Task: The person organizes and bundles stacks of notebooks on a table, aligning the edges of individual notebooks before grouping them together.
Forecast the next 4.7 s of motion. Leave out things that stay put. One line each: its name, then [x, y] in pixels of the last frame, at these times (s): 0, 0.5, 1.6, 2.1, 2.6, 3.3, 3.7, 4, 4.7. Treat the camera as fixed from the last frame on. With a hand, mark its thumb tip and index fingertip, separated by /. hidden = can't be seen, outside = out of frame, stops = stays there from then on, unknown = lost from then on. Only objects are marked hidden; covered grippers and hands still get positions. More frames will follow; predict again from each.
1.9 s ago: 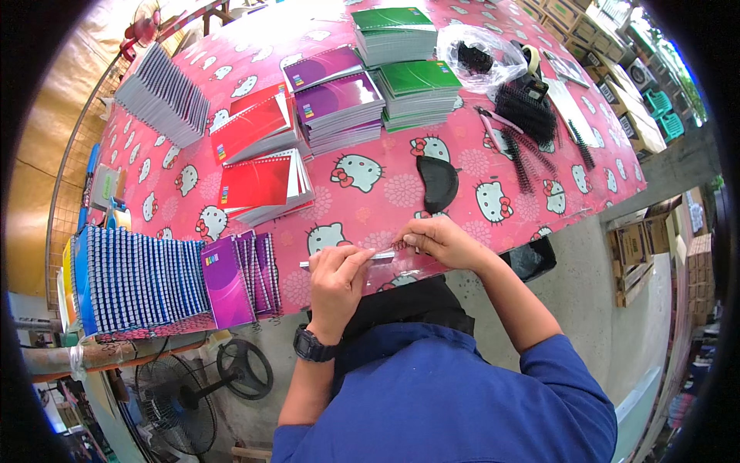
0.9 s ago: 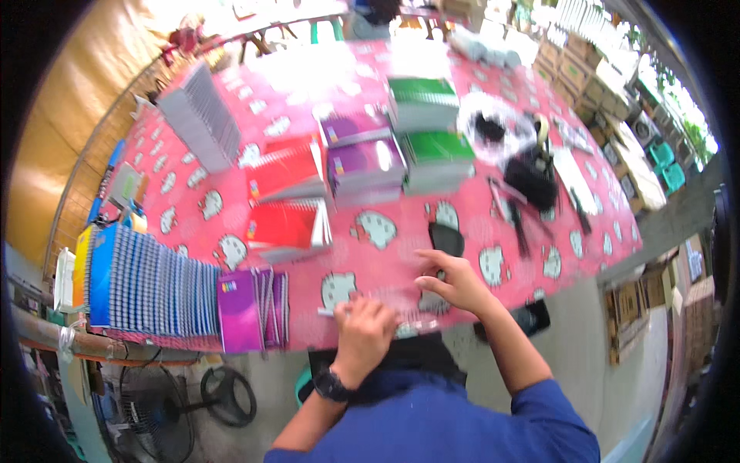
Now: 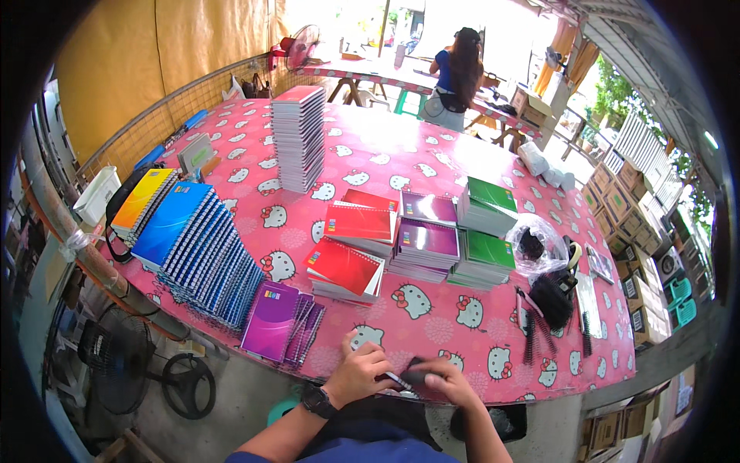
purple spiral-bound notebook: [391, 375] [387, 378] [382, 379] [395, 372] [390, 373] [383, 370] [379, 372] [374, 377] [300, 330]
black half-round tool: [416, 374] [417, 363] [389, 359] [480, 341] stops
left hand: [391, 384]/[387, 375] [392, 382]/[386, 344] [376, 378]/[364, 360] [387, 367]/[379, 354] [386, 365]/[383, 354] [378, 370]/[376, 361] [379, 371]/[375, 362] [383, 377]/[376, 369] [265, 328]/[260, 311]
right hand: [425, 381]/[415, 371] [428, 375]/[415, 360] [398, 377]/[384, 356] [454, 350]/[459, 331] [396, 362]/[398, 342] [384, 372]/[395, 356] [379, 373]/[389, 356] [382, 376]/[390, 360] [418, 364]/[423, 339]

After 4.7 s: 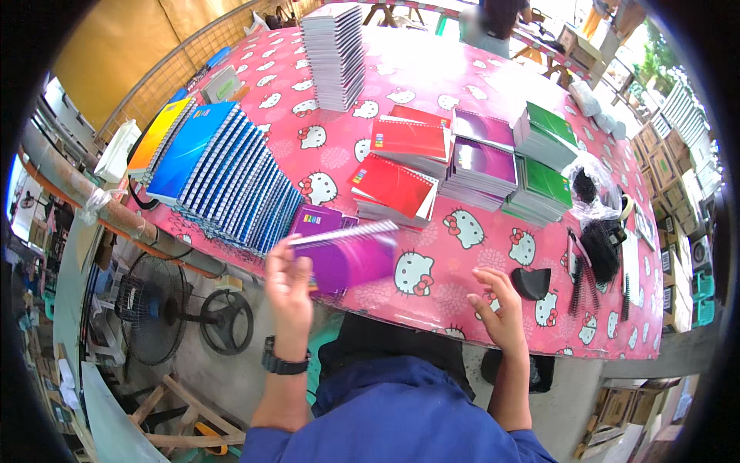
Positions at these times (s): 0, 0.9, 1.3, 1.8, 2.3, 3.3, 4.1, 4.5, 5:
purple spiral-bound notebook: [345, 257] [309, 242] stops
black half-round tool: [531, 282] [530, 268] [550, 281] stops
loose purple front cover with pages: hidden hidden hidden hidden hidden [465, 287] [421, 317] [388, 278] [421, 291]
bunch of unbound purple notebooks: [482, 170] [482, 170] [482, 170] [484, 170] [481, 168] [475, 206] [489, 217] stops
left hand: [305, 256]/[299, 237] [352, 293]/[347, 291] [394, 303]/[395, 298] [403, 305]/[403, 300] [401, 306]/[400, 300] [467, 254]/[457, 230] [414, 285]/[423, 274] [386, 279]/[375, 250] [410, 292]/[409, 271]
right hand: [470, 299]/[477, 272] [523, 242]/[530, 236] [500, 192]/[492, 207] [519, 175]/[490, 197] [520, 177]/[491, 187] [495, 217]/[500, 219] [437, 232]/[440, 228] [429, 273]/[425, 260] [445, 278]/[432, 260]

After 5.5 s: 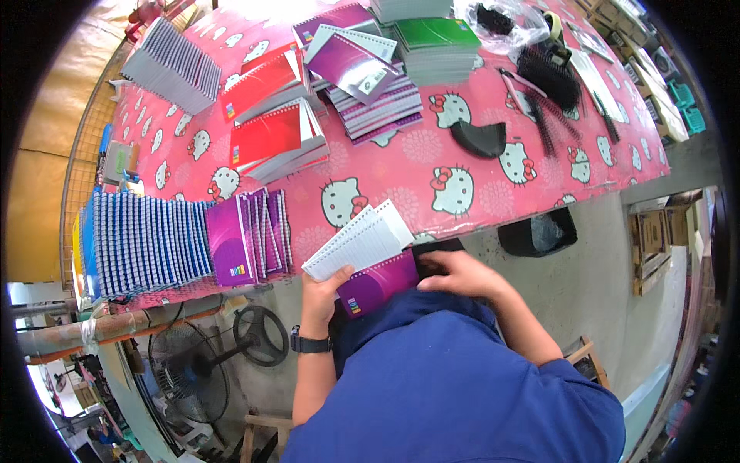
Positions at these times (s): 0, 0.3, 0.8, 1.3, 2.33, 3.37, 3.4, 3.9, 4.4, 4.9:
loose purple front cover with pages: [364, 255] [368, 248] [355, 214] [343, 197] [348, 200] [345, 200] [346, 199] [338, 196] [320, 171] hidden
loose purple back cover with pages: [353, 65] [353, 65] [357, 91] [397, 125] hidden hidden hidden hidden hidden hidden
bunch of unbound purple notebooks: [382, 111] [382, 111] [382, 111] [382, 111] [382, 111] [362, 113] [364, 113] [433, 115] [351, 175] [369, 180]
left hand: [350, 266]/[344, 250] [349, 262]/[348, 250] [343, 223]/[334, 214] [330, 213]/[321, 205] [338, 221]/[317, 208] [335, 223]/[316, 210] [336, 223]/[317, 210] [328, 219]/[310, 207] [303, 231]/[299, 204] [368, 222]/[331, 178]
right hand: [419, 281]/[422, 265] [401, 251]/[408, 259] [366, 88]/[380, 44] [412, 112]/[409, 101] [421, 141]/[410, 118] [386, 88]/[382, 98] [385, 90]/[383, 98] [456, 105]/[456, 90] [332, 245]/[330, 237] [392, 201]/[397, 137]

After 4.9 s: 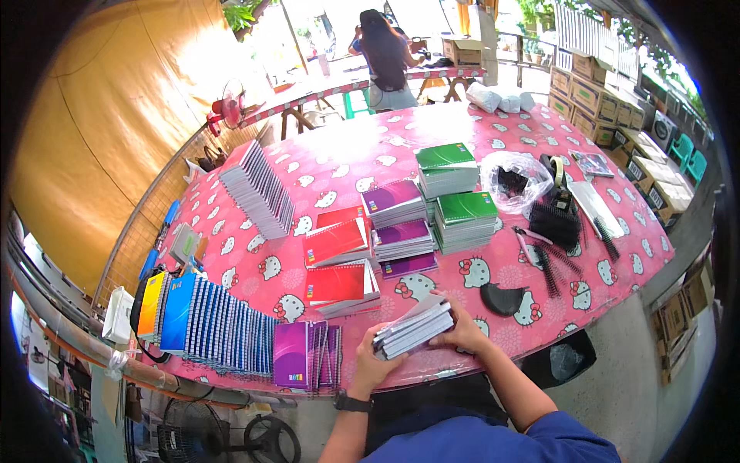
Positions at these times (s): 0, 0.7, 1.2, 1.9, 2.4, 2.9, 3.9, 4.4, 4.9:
bunch of unbound purple notebooks: [414, 326] [414, 337] [453, 277] [477, 253] stops
bunch of unbound purple notebooks: [404, 241] [404, 241] [404, 241] [404, 241] [404, 241] [406, 242] [424, 262] [435, 306] [453, 306]
left hand: [408, 358]/[384, 321] [402, 356]/[380, 322] [441, 314]/[404, 281] [410, 287]/[415, 282] [424, 263]/[418, 263] [411, 257]/[412, 259] [415, 274]/[418, 265] [426, 321]/[416, 304] [378, 345]/[376, 328]
right hand: [428, 343]/[436, 293] [429, 351]/[427, 304] [464, 290]/[476, 258] [422, 298]/[419, 287] [447, 323]/[445, 317] [449, 324]/[443, 318] [497, 280]/[480, 271] [465, 308]/[454, 301] [466, 318]/[473, 289]

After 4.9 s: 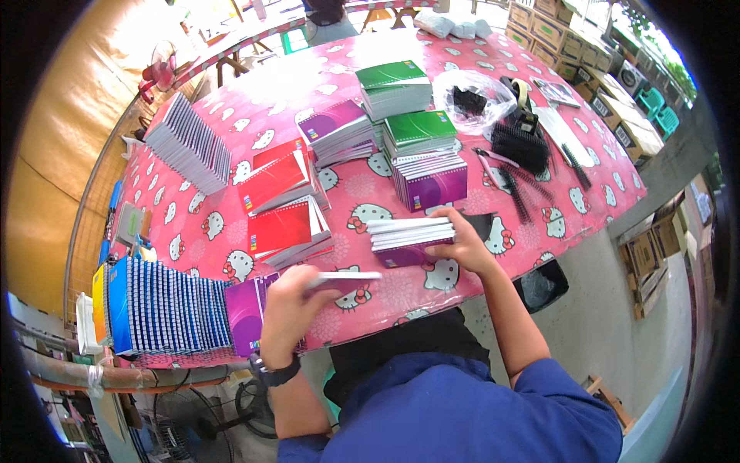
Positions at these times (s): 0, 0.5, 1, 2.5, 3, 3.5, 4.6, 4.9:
bunch of unbound purple notebooks: [431, 181] [431, 181] [431, 181] [410, 175] [399, 177] [395, 182] stops
bunch of unbound purple notebooks: [412, 240] [422, 238] [431, 203] [415, 191] [405, 197] [398, 203] stops
single unbound purple notebook: hidden hidden hidden hidden hidden [407, 222] [377, 273] [365, 296]
left hand: [332, 295]/[326, 276] [405, 261]/[411, 222] [418, 229]/[366, 187] [403, 220]/[365, 163] [398, 217]/[363, 184] [390, 258]/[359, 225] [365, 280]/[353, 269] [357, 297]/[335, 278]
right hand: [428, 251]/[432, 217] [459, 230]/[455, 205] [456, 192]/[454, 162] [454, 170]/[438, 166] [448, 177]/[429, 168] [435, 221]/[442, 210] [397, 209]/[401, 201] [329, 146]/[315, 116]

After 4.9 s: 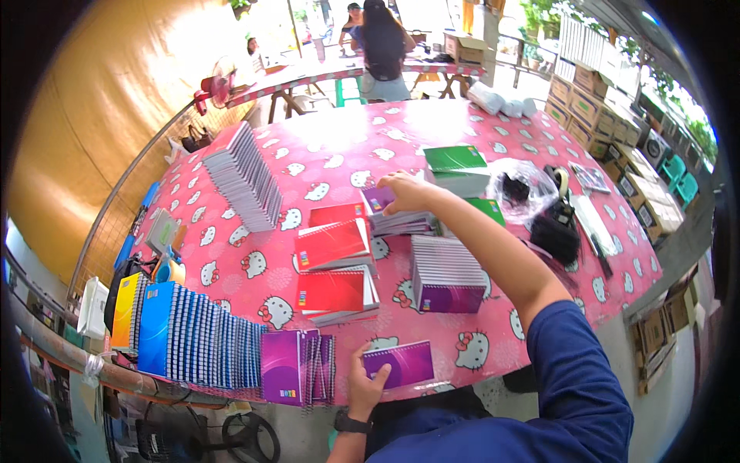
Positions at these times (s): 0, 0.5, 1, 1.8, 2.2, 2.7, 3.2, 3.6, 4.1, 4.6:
single unbound purple notebook: [398, 365] [399, 364] [401, 365] [401, 365] [401, 366] [396, 364] [405, 366] [424, 357] [440, 363] [452, 362]
bunch of unbound purple notebooks: [391, 201] [396, 197] [398, 196] [398, 197] [396, 193] [368, 163] [438, 309] [442, 307] [434, 309] [439, 306]
left hand: [390, 364]/[372, 344] [390, 368]/[370, 347] [392, 371]/[373, 349] [391, 371]/[373, 351] [392, 372]/[373, 352] [387, 372]/[365, 351] [392, 372]/[381, 354] [410, 355]/[399, 344] [428, 363]/[418, 352] [440, 363]/[431, 352]
right hand: [387, 218]/[376, 184] [389, 217]/[363, 180] [357, 184]/[379, 193] [381, 199]/[389, 198] [381, 193]/[386, 193] [371, 171]/[349, 150] [426, 335]/[418, 297] [470, 321]/[494, 286] [426, 321]/[437, 280] [433, 325]/[453, 280]

